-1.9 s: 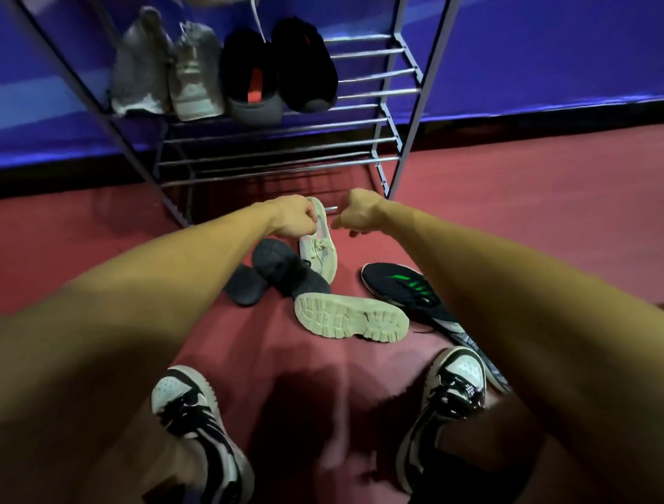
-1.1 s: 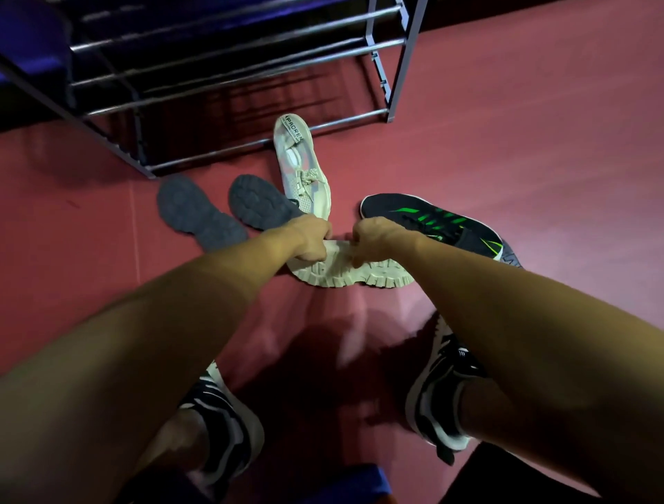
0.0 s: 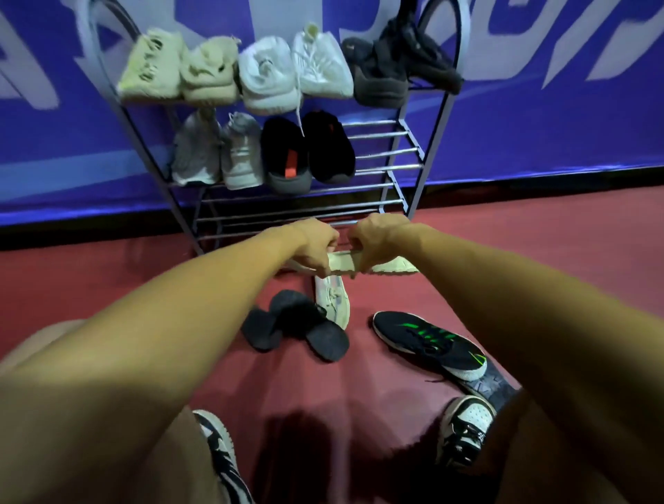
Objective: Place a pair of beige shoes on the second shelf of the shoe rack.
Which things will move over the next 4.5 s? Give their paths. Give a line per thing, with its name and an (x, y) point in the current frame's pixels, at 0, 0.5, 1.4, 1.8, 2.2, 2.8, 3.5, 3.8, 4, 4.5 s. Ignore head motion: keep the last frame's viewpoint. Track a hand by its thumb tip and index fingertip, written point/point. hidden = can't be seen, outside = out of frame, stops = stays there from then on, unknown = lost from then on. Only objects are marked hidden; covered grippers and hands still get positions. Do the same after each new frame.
beige sneaker: (347, 262) (342, 211) (366, 152) (363, 145) stops
left hand: (326, 276)/(327, 253) (306, 212)/(297, 222) (348, 181)/(350, 176) (368, 175)/(351, 168) (366, 177)/(358, 158) (355, 192)/(344, 163) (328, 235)/(329, 216) (322, 253)/(327, 246) (326, 260)/(330, 258) (324, 281)/(324, 278)
right hand: (354, 273)/(360, 252) (376, 202)/(381, 188) (374, 172)/(374, 178) (375, 167)/(377, 170) (377, 178)/(379, 172) (378, 165)/(379, 176) (360, 227)/(367, 222) (348, 243)/(355, 239) (340, 257)/(351, 260) (333, 280)/(340, 278)

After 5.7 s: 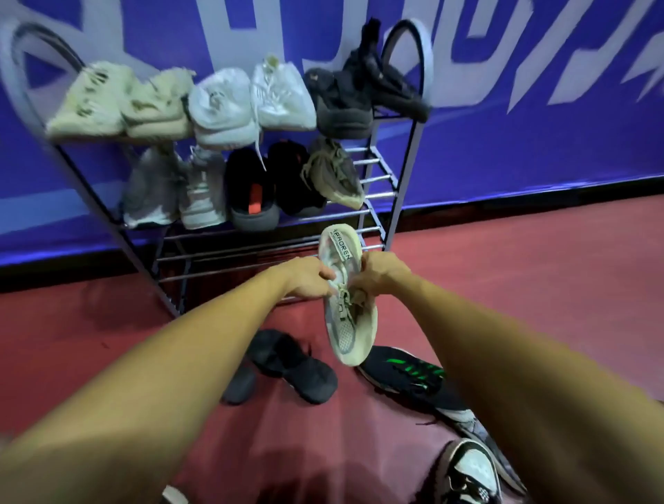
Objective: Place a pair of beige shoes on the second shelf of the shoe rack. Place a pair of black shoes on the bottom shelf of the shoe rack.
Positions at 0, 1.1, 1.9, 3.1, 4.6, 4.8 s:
beige sneaker: (347, 294) (327, 207) (332, 176) (373, 169) (370, 175) (370, 175)
left hand: (337, 293)/(335, 274) (275, 191)/(277, 201) (331, 178)/(316, 195) (362, 207)/(366, 183) (273, 349)/(276, 332) (273, 371)/(274, 354)
right hand: (352, 286)/(362, 285) (341, 186)/(341, 184) (337, 183)/(337, 189) (377, 179)/(388, 191) (306, 349)/(316, 333) (304, 370)/(311, 356)

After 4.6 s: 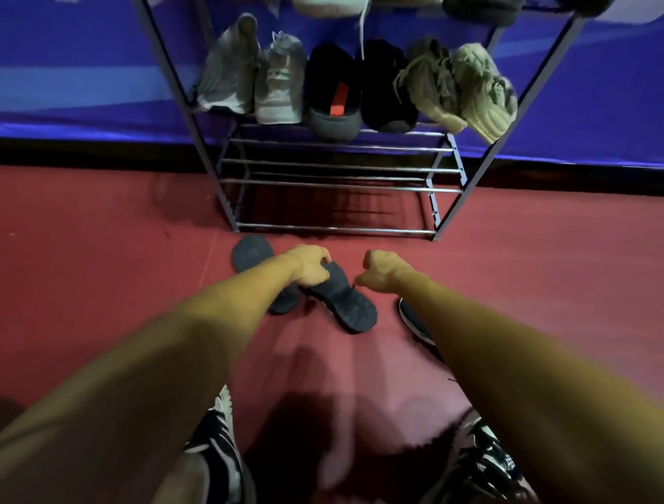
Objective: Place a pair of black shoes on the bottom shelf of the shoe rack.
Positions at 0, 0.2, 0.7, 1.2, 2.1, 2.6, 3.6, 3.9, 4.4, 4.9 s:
black sneaker with white pattern: (340, 297) (340, 297) (329, 287) (334, 281) (304, 211) (277, 195) (238, 166) stops
left hand: (323, 271)/(328, 257) (318, 293)/(321, 278) (314, 301)/(315, 285) (317, 287)/(318, 266) (288, 224)/(269, 188) (260, 189)/(268, 210) (246, 186)/(229, 166) (241, 181)/(229, 167) (242, 222)/(232, 204) (259, 276)/(258, 261)
right hand: (356, 280)/(367, 267) (348, 300)/(356, 289) (327, 308)/(352, 286) (325, 283)/(350, 278) (305, 199)/(308, 216) (290, 187)/(280, 191) (248, 202)/(249, 173) (244, 192)/(252, 168) (263, 232)/(266, 226) (274, 267)/(282, 267)

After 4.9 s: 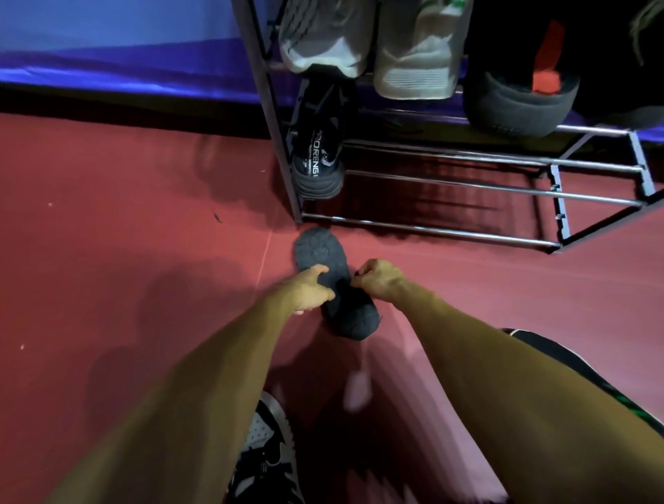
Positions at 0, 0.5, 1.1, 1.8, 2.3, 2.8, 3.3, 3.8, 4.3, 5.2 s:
black sneaker with white pattern: (337, 284) (338, 287) (422, 290) (442, 363) (442, 363) (366, 324) (370, 328) (407, 305) (402, 204) (384, 156)
left hand: (332, 293)/(328, 269) (340, 302)/(331, 269) (411, 288)/(370, 221) (487, 305)/(481, 334) (374, 343)/(378, 347) (350, 328)/(345, 317) (350, 334)/(350, 301) (377, 297)/(380, 285) (379, 255)/(377, 211) (370, 184)/(355, 148)
right hand: (350, 282)/(358, 279) (346, 293)/(354, 296) (452, 322)/(465, 310) (447, 321)/(439, 304) (453, 356)/(442, 345) (382, 334)/(389, 324) (382, 340)/(380, 330) (423, 323)/(427, 303) (418, 220)/(415, 216) (402, 205)/(405, 182)

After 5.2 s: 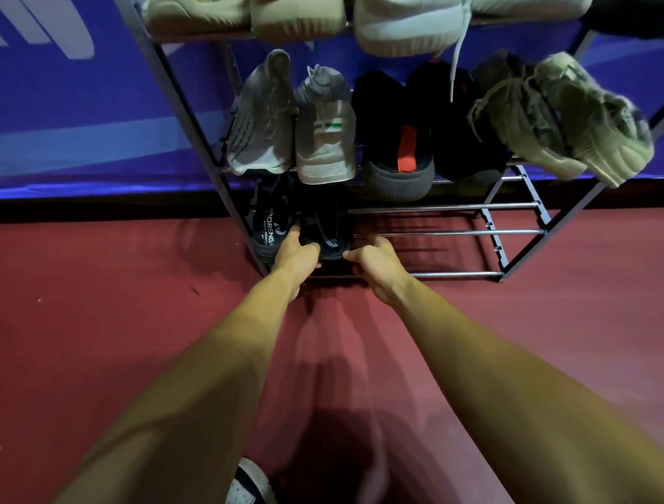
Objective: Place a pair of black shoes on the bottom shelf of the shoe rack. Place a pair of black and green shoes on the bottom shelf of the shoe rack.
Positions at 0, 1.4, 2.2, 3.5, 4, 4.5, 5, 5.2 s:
black and green sneaker: hidden (564, 423) (543, 428) (407, 292) (383, 250) (377, 237) (376, 230) (377, 219)
left hand: (318, 245)/(303, 217) (505, 413)/(513, 396) (499, 397)/(517, 402) (390, 305)/(390, 310) (379, 279)/(367, 252) (376, 257)/(351, 236) (373, 254)/(354, 232) (374, 278)/(358, 248)
right hand: (347, 258)/(347, 239) (551, 437)/(547, 414) (580, 431)/(577, 419) (426, 286)/(439, 292) (401, 278)/(397, 252) (389, 260)/(392, 246) (391, 257)/(396, 249) (397, 272)/(400, 261)

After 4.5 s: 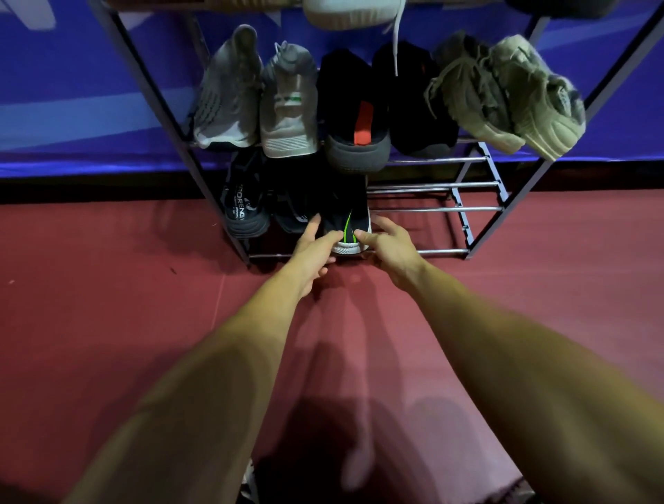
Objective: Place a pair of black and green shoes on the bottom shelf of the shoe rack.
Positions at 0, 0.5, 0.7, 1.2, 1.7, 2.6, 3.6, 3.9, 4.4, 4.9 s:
black and green sneaker: (345, 213) (344, 206) (345, 197) stops
black and green sneaker: hidden hidden hidden hidden (529, 426) (488, 375) (386, 241) (392, 220) (387, 221) (385, 205)
left hand: (342, 231)/(320, 211) (340, 228)/(323, 208) (340, 250)/(326, 223) (416, 325)/(417, 310) (530, 390)/(530, 378) (518, 373)/(494, 339) (326, 242)/(333, 245) (336, 251)/(335, 246) (374, 275)/(373, 255) (387, 252)/(372, 223)
right hand: (355, 234)/(359, 221) (357, 231)/(363, 224) (362, 245)/(366, 235) (444, 324)/(451, 310) (570, 415)/(581, 401) (550, 369)/(557, 373) (403, 276)/(424, 252) (423, 260)/(424, 237) (405, 264)/(416, 251) (388, 255)/(395, 227)

